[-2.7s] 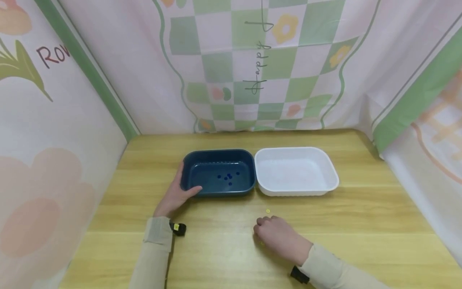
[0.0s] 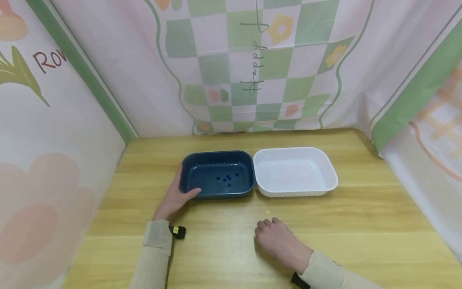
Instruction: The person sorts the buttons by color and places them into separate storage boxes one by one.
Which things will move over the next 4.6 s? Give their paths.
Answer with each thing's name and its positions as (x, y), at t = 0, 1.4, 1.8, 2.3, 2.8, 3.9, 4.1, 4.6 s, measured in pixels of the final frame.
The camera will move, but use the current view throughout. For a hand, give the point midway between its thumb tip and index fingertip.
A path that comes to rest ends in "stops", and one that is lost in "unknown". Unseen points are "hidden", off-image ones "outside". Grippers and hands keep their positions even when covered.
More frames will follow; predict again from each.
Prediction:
small yellow button: hidden (263, 208) (271, 193) (277, 182) (287, 165) (295, 157) stops
right hand: (274, 236) (276, 211) (283, 197) (288, 186) (297, 169) (305, 158) stops

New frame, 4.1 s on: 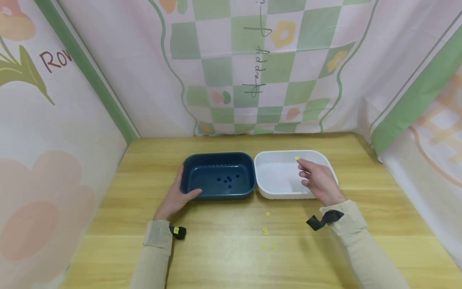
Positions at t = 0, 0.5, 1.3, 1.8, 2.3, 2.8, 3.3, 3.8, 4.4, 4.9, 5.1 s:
small yellow button: (297, 158) (297, 158) (283, 175) stops
right hand: (306, 160) (306, 160) (305, 163) (296, 180) (273, 227) (273, 233) (275, 234) (276, 231) (278, 234) (278, 231) (276, 228)

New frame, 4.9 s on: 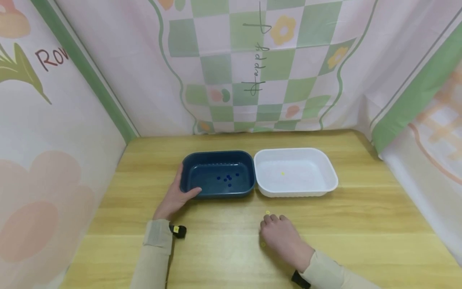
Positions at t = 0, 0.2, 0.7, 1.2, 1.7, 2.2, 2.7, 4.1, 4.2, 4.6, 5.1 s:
small yellow button: hidden hidden (259, 204) (267, 192) (269, 186) (272, 180) (286, 165) hidden hidden hidden hidden
right hand: (278, 229) (276, 227) (271, 206) (278, 195) (280, 189) (283, 183) (295, 168) (313, 175) (316, 179) stops

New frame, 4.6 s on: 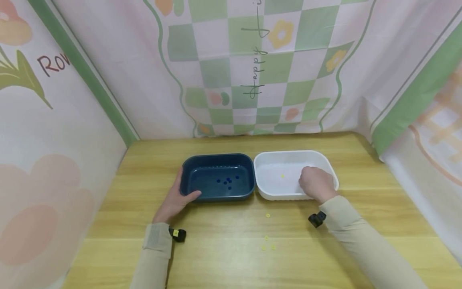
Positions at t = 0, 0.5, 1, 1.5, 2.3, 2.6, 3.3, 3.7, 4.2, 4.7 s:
small yellow button: (267, 238) (267, 238) (267, 238) hidden hidden hidden hidden hidden (257, 221) (259, 207)
right hand: (315, 182) (314, 182) (304, 183) (275, 233) (278, 240) (279, 236) (277, 237) (275, 238) (269, 222) (272, 210)

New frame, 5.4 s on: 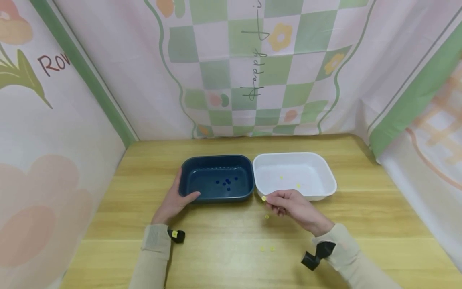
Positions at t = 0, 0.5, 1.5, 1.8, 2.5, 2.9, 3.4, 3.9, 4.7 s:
small yellow button: (263, 198) (273, 182) (289, 172) (291, 173) hidden hidden (297, 185) stops
right hand: (276, 201) (285, 186) (300, 173) (302, 175) (315, 186) (314, 183) (313, 182) (280, 217) (278, 225)

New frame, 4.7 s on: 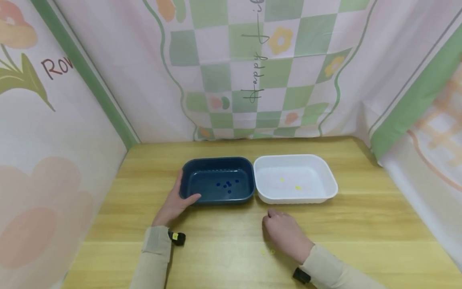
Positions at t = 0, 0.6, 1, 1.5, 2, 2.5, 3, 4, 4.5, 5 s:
small yellow button: hidden hidden hidden hidden (255, 210) (259, 204) (262, 199) (274, 174) (279, 170) (284, 175)
right hand: (279, 227) (279, 224) (278, 224) (278, 223) (268, 212) (271, 207) (274, 201) (286, 177) (291, 172) (296, 175)

